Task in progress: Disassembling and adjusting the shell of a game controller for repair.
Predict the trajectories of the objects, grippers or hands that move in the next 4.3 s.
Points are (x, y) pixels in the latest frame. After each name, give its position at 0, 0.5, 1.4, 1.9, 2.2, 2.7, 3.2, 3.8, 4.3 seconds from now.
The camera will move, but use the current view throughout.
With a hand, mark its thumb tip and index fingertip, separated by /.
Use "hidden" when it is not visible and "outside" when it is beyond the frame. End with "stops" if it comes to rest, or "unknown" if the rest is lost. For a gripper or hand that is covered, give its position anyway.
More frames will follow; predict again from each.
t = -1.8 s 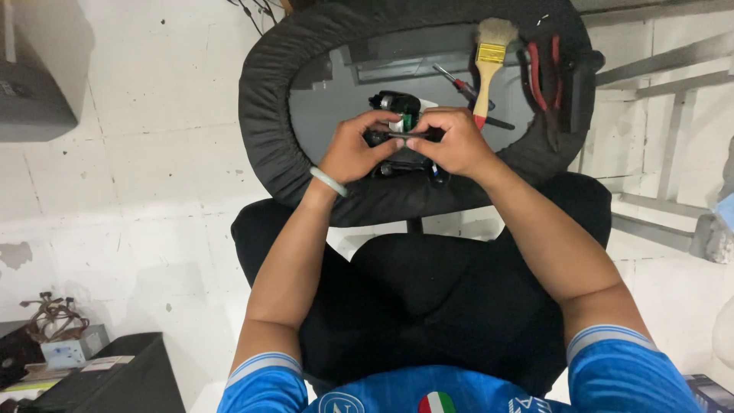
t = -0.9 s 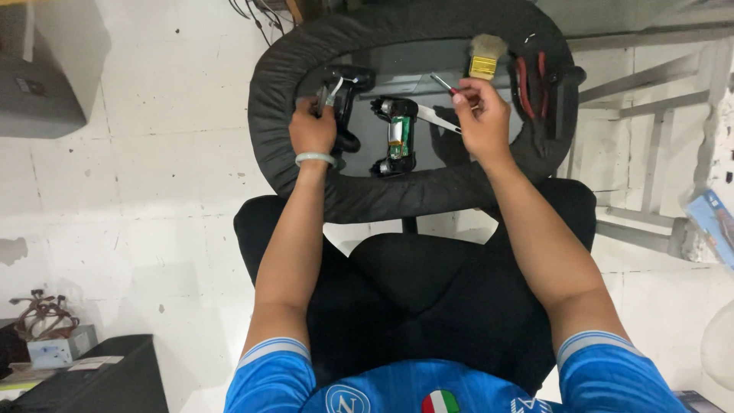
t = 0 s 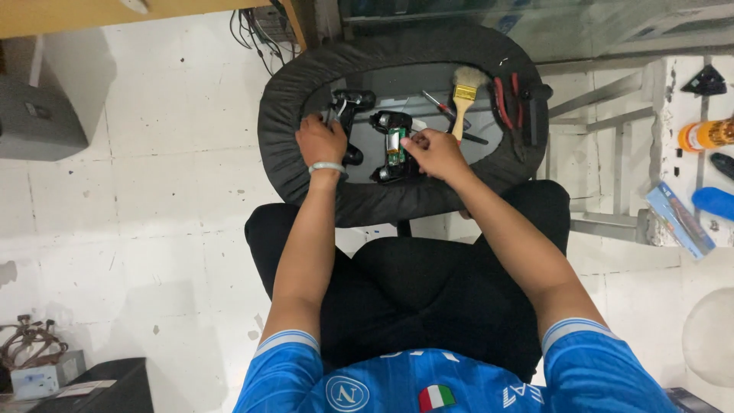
controller front half with green circuit board: (396, 146) (419, 133) (399, 101) (412, 122) stops
left hand: (331, 123)/(320, 119) (385, 131)/(380, 112) (384, 124)/(358, 108) (370, 117)/(380, 100) (370, 117)/(384, 102) (375, 118)/(390, 105) (363, 115)/(385, 102) (360, 114)/(385, 111) (358, 118)/(382, 101)
right hand: (405, 142)/(413, 143) (417, 135)/(416, 130) (429, 124)/(431, 101) (443, 119)/(435, 96) (436, 121)/(431, 102) (454, 110)/(439, 98) (473, 106)/(443, 104) (474, 103)/(438, 102) (469, 102)/(437, 107)

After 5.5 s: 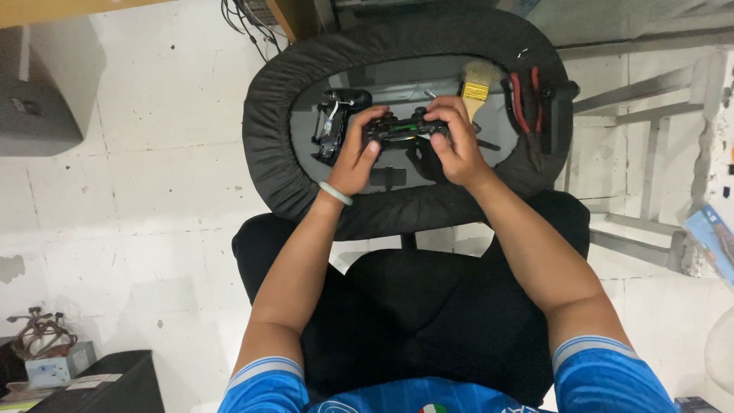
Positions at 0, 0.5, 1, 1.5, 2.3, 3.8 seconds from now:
controller front half with green circuit board: (406, 130) (401, 130) (417, 131) (417, 97) (407, 138) (406, 139)
left hand: (375, 141)/(382, 112) (371, 135)/(379, 121) (402, 167)/(399, 137) (407, 155)/(406, 125) (374, 159)/(376, 107) (378, 138)/(374, 102)
right hand: (436, 135)/(426, 117) (434, 138)/(423, 124) (436, 124)/(455, 92) (424, 131)/(438, 98) (440, 130)/(440, 118) (429, 134)/(434, 114)

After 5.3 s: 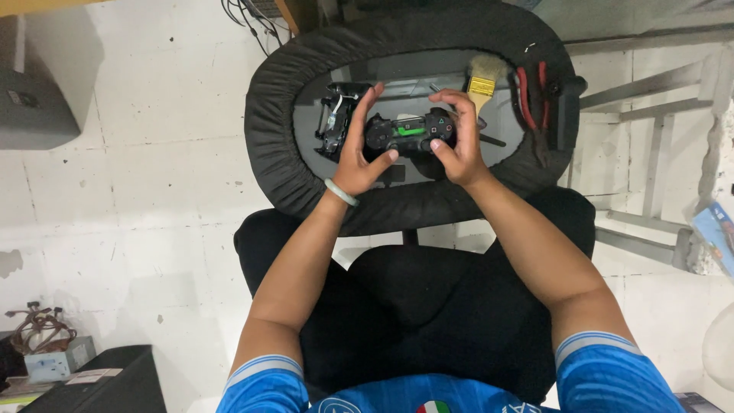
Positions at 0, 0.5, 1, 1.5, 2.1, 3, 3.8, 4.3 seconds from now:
left hand: (402, 149)/(372, 88) (394, 140)/(370, 89) (406, 153)/(375, 90) (379, 143)/(382, 124) (392, 138)/(383, 112) (382, 137)/(389, 107) (378, 131)/(379, 110) (383, 131)/(385, 112)
right hand: (432, 140)/(442, 99) (428, 138)/(438, 99) (420, 144)/(433, 102) (444, 125)/(439, 118) (430, 126)/(426, 101) (434, 129)/(429, 100) (439, 119)/(436, 105) (433, 133)/(421, 112)

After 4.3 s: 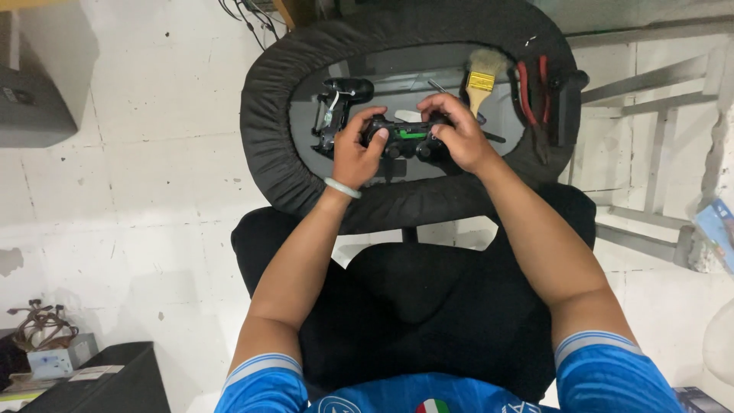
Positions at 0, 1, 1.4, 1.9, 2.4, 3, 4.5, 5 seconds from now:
controller front half with green circuit board: (408, 135) (414, 113) (407, 148) (410, 142) (412, 141) (412, 141) (404, 123) (401, 128)
left hand: (381, 128)/(382, 109) (416, 155)/(427, 139) (380, 126)/(357, 79) (383, 129)/(379, 104) (386, 131)/(380, 104) (385, 131)/(379, 105) (377, 123)/(367, 99) (374, 122)/(367, 102)
right hand: (432, 129)/(419, 108) (432, 111)/(432, 85) (415, 134)/(417, 119) (417, 131)/(424, 121) (419, 127)/(422, 117) (418, 126)/(423, 116) (431, 113)/(444, 119) (424, 120)/(438, 127)

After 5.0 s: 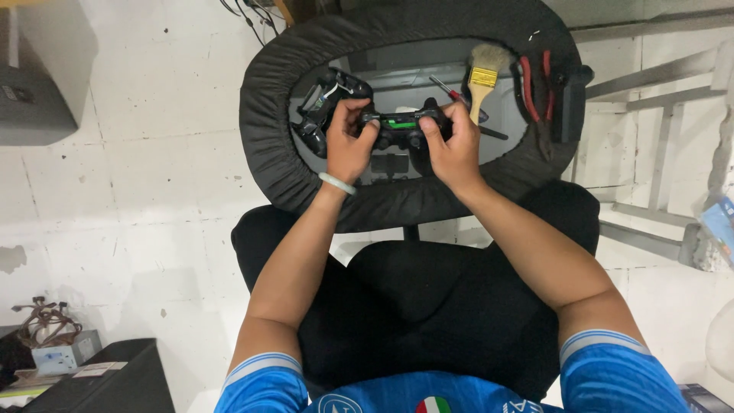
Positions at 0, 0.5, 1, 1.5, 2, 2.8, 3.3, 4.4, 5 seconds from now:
left hand: (374, 119)/(367, 99) (379, 124)/(371, 102) (356, 136)/(368, 97) (356, 137)/(373, 104) (358, 141)/(374, 106) (360, 137)/(380, 111) (360, 142)/(374, 102) (363, 132)/(385, 114) (371, 126)/(372, 89)
right hand: (424, 117)/(439, 124) (431, 119)/(447, 122) (467, 128)/(444, 98) (475, 111)/(444, 109) (475, 118)/(448, 108) (480, 107)/(455, 83) (482, 110)/(450, 89) (476, 102)/(447, 96) (459, 108)/(442, 90)

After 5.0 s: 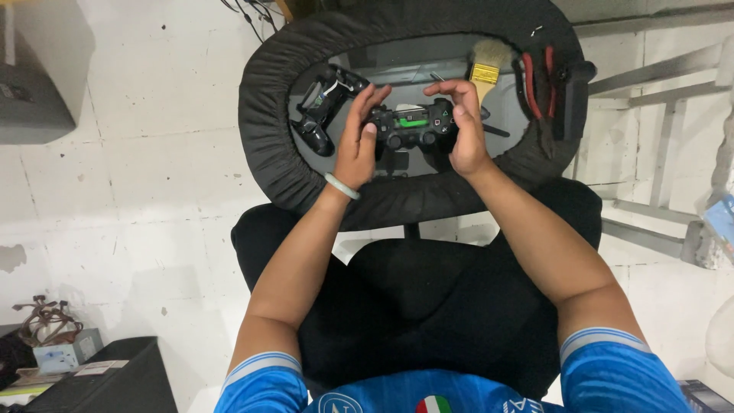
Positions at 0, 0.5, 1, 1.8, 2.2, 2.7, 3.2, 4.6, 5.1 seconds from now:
controller front half with green circuit board: (411, 123) (407, 127) (408, 127) (407, 127) (404, 128) (405, 127) (391, 95) (411, 120) (402, 125)
left hand: (371, 123)/(372, 86) (377, 134)/(374, 86) (377, 135)/(362, 77) (399, 146)/(370, 86) (394, 138)/(369, 84) (396, 140)/(364, 83) (353, 116)/(356, 82) (392, 131)/(371, 96) (393, 124)/(380, 102)
right hand: (460, 104)/(443, 86) (453, 110)/(435, 91) (446, 119)/(438, 90) (424, 136)/(438, 75) (418, 139)/(431, 81) (419, 136)/(432, 81) (416, 155)/(410, 108) (422, 121)/(414, 114) (415, 127)/(412, 113)

